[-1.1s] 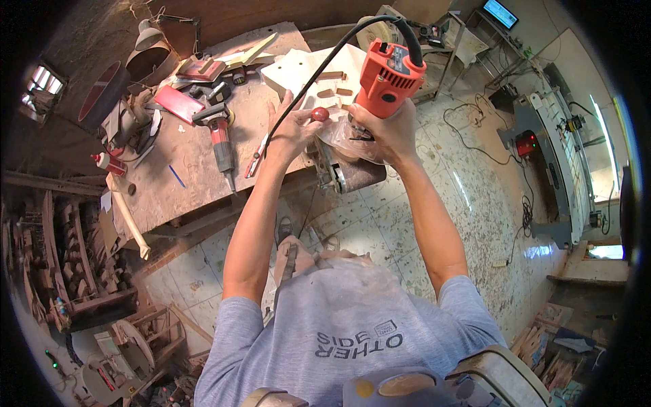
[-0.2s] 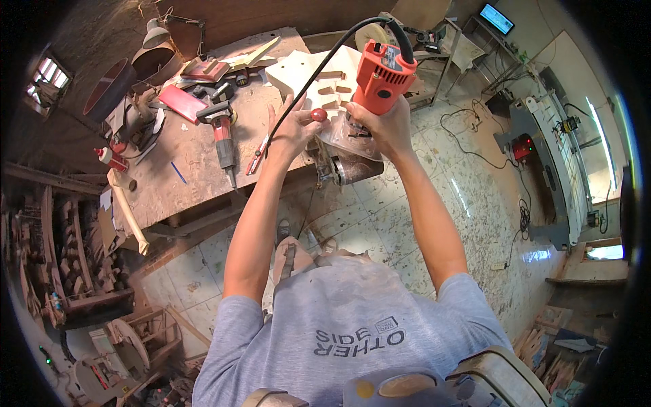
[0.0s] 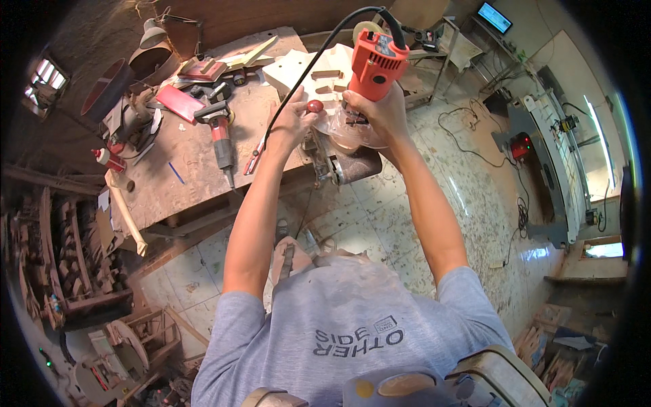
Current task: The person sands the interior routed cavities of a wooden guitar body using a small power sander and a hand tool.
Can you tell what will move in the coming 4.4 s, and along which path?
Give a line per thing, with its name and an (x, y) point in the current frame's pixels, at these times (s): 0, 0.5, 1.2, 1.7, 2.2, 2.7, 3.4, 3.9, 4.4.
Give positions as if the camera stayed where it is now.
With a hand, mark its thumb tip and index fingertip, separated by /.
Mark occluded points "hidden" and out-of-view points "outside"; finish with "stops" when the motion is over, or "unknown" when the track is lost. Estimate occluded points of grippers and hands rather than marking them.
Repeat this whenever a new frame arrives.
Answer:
orange trim router with clear base: (370, 82) (365, 84) (373, 90) (368, 86) (379, 110) (371, 79) (368, 89) (367, 91) (362, 77)
left hand: (315, 117)/(317, 105) (312, 117)/(318, 104) (316, 121)/(318, 107) (314, 117)/(314, 105) (316, 131)/(321, 115) (314, 115)/(314, 102) (313, 120)/(312, 107) (311, 121)/(309, 108) (309, 113)/(308, 99)
right hand: (346, 95)/(354, 86) (339, 96)/(352, 89) (341, 102)/(355, 93) (338, 98)/(350, 89) (344, 116)/(358, 108) (341, 89)/(351, 84) (334, 99)/(348, 90) (335, 101)/(347, 94) (331, 89)/(342, 81)

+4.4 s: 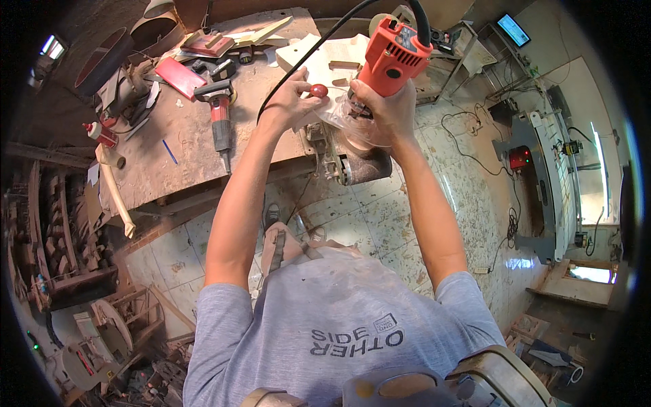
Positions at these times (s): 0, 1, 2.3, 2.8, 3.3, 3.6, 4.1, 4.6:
orange trim router with clear base: (384, 74) (375, 80) (380, 86) (370, 73) (377, 78) (415, 113) (487, 107) (384, 48)
left hand: (320, 103)/(321, 88) (312, 108)/(314, 95) (308, 109)/(315, 94) (310, 103)/(310, 91) (313, 108)/(316, 93) (310, 121)/(321, 104) (461, 53)/(457, 9) (238, 36)/(202, 20)
right hand: (353, 85)/(365, 77) (342, 92)/(357, 84) (347, 96)/(359, 82) (338, 85)/(354, 75) (346, 89)/(360, 83) (381, 123)/(390, 115) (445, 111)/(475, 72) (372, 64)/(385, 28)

